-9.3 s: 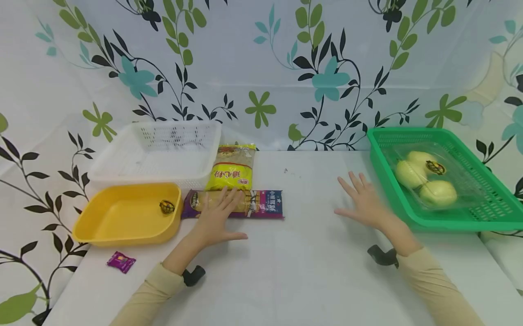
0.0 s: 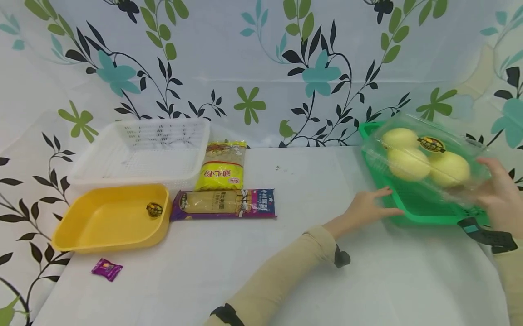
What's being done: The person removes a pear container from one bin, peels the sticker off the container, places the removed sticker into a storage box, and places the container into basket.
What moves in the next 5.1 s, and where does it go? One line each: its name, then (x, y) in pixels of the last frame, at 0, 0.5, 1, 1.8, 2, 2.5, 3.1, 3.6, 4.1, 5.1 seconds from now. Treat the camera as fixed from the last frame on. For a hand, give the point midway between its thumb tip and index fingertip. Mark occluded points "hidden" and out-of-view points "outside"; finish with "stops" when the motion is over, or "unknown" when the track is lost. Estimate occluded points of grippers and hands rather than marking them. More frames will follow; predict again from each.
clear plastic container of pears: (427, 159) (416, 163) (398, 171) (374, 182) (369, 185) (339, 196) (316, 210) (292, 217) (276, 230) (269, 239)
black and gold sticker with white back: (431, 144) (421, 147) (403, 157) (378, 169) (373, 174) (342, 184) (319, 199) (294, 206) (278, 220) (270, 229)
left hand: (391, 200) (352, 172) (333, 166) (321, 168) (316, 172) (289, 182) (266, 202) (244, 208) (234, 224) (224, 238)
right hand: (466, 169) (464, 166) (433, 171) (401, 172) (397, 175) (373, 177) (349, 190) (326, 200) (311, 217) (304, 223)

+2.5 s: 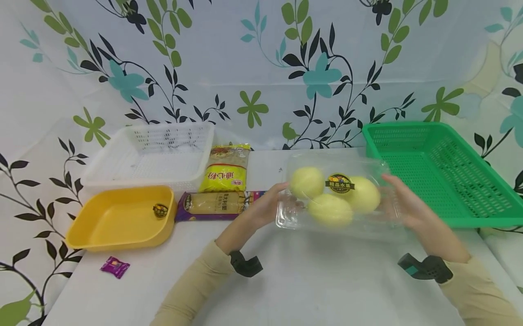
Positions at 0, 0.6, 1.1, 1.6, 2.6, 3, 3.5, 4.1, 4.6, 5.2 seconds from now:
clear plastic container of pears: (337, 197) (315, 210) (291, 217) (275, 231) (269, 239) (268, 240) stops
black and gold sticker with white back: (339, 184) (316, 199) (292, 206) (276, 220) (269, 229) (267, 230) stops
left hand: (289, 183) (266, 202) (245, 209) (235, 224) (225, 237) (223, 239) (222, 240) (219, 237) stops
right hand: (373, 178) (350, 190) (326, 201) (310, 217) (304, 224) (305, 222) (305, 220) (321, 182) (281, 201) (254, 228)

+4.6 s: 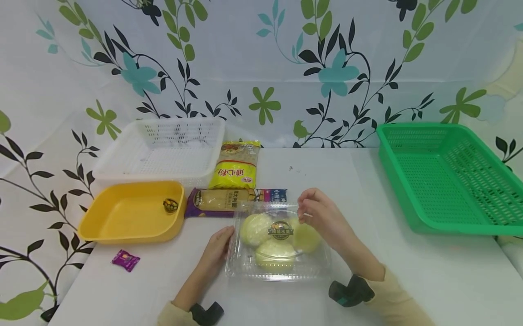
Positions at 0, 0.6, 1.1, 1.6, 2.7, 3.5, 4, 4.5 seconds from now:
right hand: (297, 201) (267, 228) (269, 237) (270, 239) (271, 235) (271, 235) (272, 232) (277, 230)

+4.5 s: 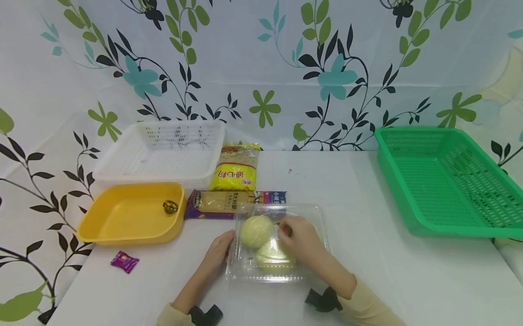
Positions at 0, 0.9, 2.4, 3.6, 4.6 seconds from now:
black and gold sticker with white back: (280, 226) (285, 228) (292, 224) (300, 219) (305, 217)
right hand: (277, 231) (286, 224) (296, 218) (304, 211) (308, 209)

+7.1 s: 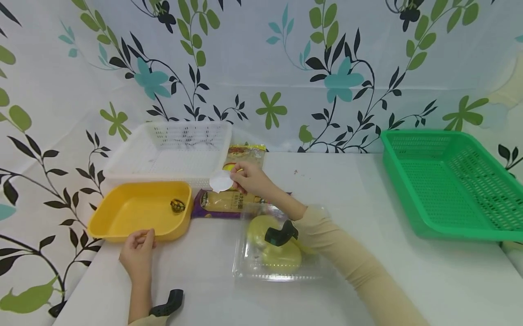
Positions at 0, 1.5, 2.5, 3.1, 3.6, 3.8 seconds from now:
black and gold sticker with white back: (221, 181) (167, 199) (170, 215) (168, 214) (174, 225) (172, 225)
right hand: (226, 175) (175, 196) (177, 213) stops

